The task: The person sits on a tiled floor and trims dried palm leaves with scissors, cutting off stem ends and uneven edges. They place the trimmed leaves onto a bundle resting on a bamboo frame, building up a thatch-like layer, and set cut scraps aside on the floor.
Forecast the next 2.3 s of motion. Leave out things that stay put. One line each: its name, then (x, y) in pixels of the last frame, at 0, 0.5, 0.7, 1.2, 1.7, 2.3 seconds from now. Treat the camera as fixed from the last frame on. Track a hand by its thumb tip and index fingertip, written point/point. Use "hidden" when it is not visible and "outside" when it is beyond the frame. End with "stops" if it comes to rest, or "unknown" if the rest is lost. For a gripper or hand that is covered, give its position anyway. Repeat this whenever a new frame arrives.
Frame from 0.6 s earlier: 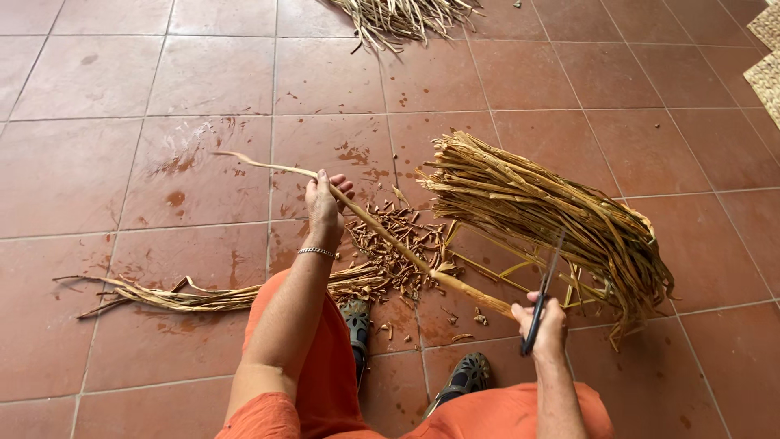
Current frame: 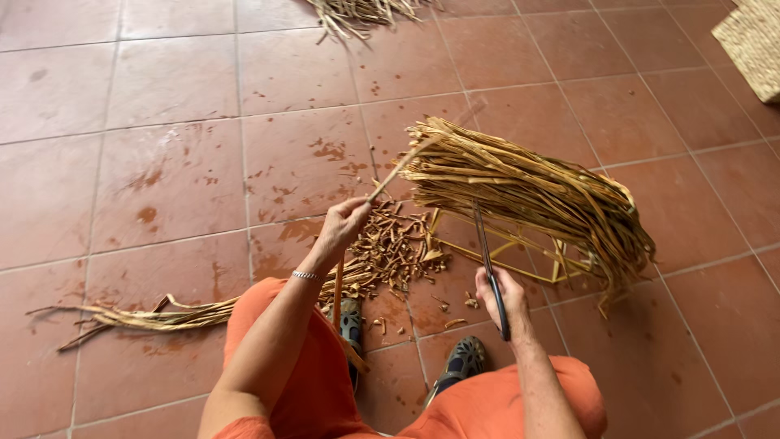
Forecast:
black-handled scissors: (490, 274) (501, 268) (503, 273) (514, 266) (649, 332) (606, 337)
long dried palm leaf strip: (363, 205) (400, 238) (401, 239) (459, 287) (485, 303) (519, 217)
left hand: (368, 205)/(376, 204) (394, 245)/(399, 238) (393, 245)/(398, 237) (439, 306)/(453, 255) (409, 324)/(405, 322) (517, 212)/(515, 208)
right hand: (479, 275)/(481, 271) (507, 273)/(485, 272) (508, 275)/(486, 282) (472, 282)/(483, 266) (613, 300)/(635, 306) (574, 319)/(583, 313)

